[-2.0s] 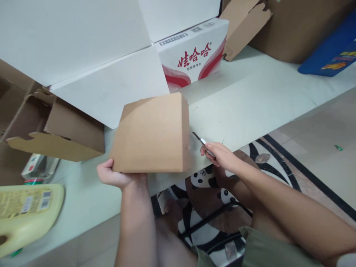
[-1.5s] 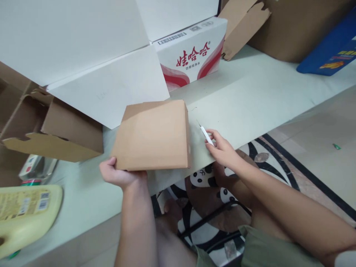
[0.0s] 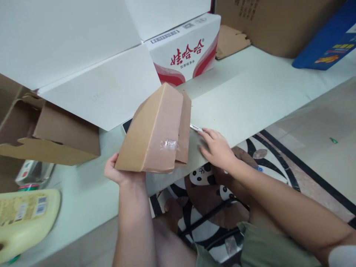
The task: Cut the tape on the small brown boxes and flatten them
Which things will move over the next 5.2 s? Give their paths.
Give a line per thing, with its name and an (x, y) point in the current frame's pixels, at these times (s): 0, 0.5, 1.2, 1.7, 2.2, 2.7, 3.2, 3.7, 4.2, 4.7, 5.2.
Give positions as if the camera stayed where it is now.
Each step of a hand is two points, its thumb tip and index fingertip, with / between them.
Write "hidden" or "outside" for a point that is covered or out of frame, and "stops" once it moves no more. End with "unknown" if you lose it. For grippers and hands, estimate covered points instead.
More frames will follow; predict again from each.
small brown cardboard box: (156, 131) (147, 128) (150, 131) (149, 133) (149, 134) (161, 137) (159, 137) (160, 135) (164, 137) (155, 134) (157, 136)
white utility knife: (198, 130) (201, 130) (194, 147) (192, 160) (194, 154) (196, 151) (195, 151) (200, 147) (206, 148) (207, 131) (219, 135)
right hand: (201, 146)/(196, 133) (205, 137)/(197, 137) (198, 146)/(188, 149) (198, 160)/(188, 163) (197, 162)/(188, 161) (189, 164)/(195, 155) (187, 163)/(196, 156) (192, 155)/(202, 153) (199, 149)/(202, 152) (211, 137)/(206, 131) (198, 144)/(195, 150)

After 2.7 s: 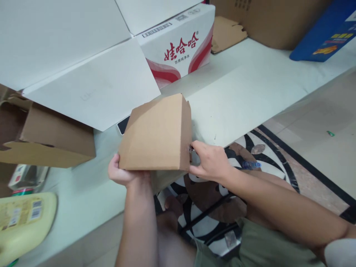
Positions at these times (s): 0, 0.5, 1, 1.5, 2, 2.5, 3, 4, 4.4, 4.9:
small brown cardboard box: (156, 136) (155, 136) (155, 134) (159, 136) (150, 133) (152, 136) (157, 137) (157, 132) (158, 123) (172, 120)
white utility knife: (192, 149) (191, 149) (196, 145) (202, 146) (203, 128) (215, 132) stops
left hand: (118, 154)/(122, 153) (116, 155)/(120, 154) (114, 158)/(116, 158) (115, 155)/(117, 157) (110, 158)/(111, 158) (108, 158)/(111, 154) (113, 155)/(115, 160) (114, 153)/(115, 150) (116, 147)/(121, 147) (134, 140)/(138, 150)
right hand: (186, 163)/(192, 154) (184, 162)/(192, 154) (189, 153)/(199, 151) (195, 147)/(199, 150) (207, 135)/(203, 129) (194, 143)/(191, 148) (193, 144)/(196, 146) (196, 144)/(192, 138) (190, 155)/(187, 128) (193, 141)/(196, 128)

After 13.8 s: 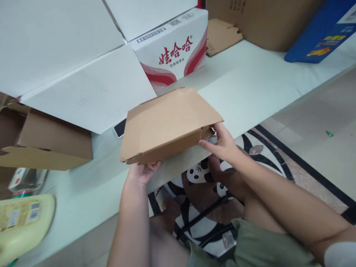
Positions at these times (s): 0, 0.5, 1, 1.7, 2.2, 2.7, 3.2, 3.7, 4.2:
small brown cardboard box: (169, 125) (165, 128) (155, 127) (174, 125) (272, 68) (240, 50) (220, 39) stops
small brown cardboard box: (43, 139) (43, 139) (43, 139) (43, 139) (43, 139) (43, 139) (43, 139) (43, 139) (55, 137)
left hand: (147, 149)/(149, 148) (139, 145)/(140, 146) unknown
right hand: (199, 140)/(199, 127) (219, 127)/(208, 130) (200, 133)/(205, 123) (200, 134)/(208, 138) (277, 102)/(290, 104) unknown

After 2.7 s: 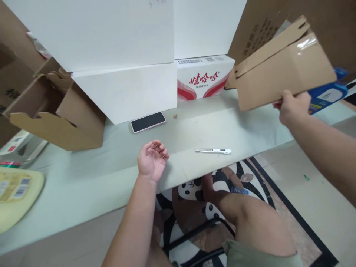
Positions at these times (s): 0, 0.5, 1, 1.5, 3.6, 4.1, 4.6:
small brown cardboard box: (254, 92) (239, 79) stops
white utility knife: (215, 151) (215, 151) (215, 151) (215, 151) (215, 151) (208, 148) (201, 149)
small brown cardboard box: (59, 116) (59, 116) (59, 116) (76, 115) (168, 143) (166, 147) (165, 151)
left hand: (152, 142)/(158, 144) (145, 143)/(150, 147) (117, 151)/(121, 154) (100, 156)/(103, 160) (125, 137)/(140, 144) unknown

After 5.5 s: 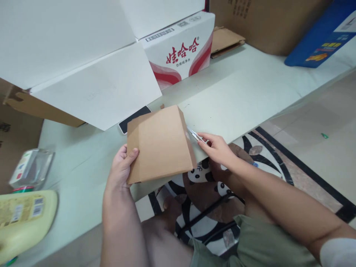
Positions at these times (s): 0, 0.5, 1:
small brown cardboard box: (160, 145) (151, 139) (150, 137)
left hand: (142, 147)/(135, 146) (135, 143)/(127, 144) (134, 142)/(127, 143)
right hand: (198, 141)/(192, 136) (196, 147)/(188, 142) (200, 149)/(189, 146)

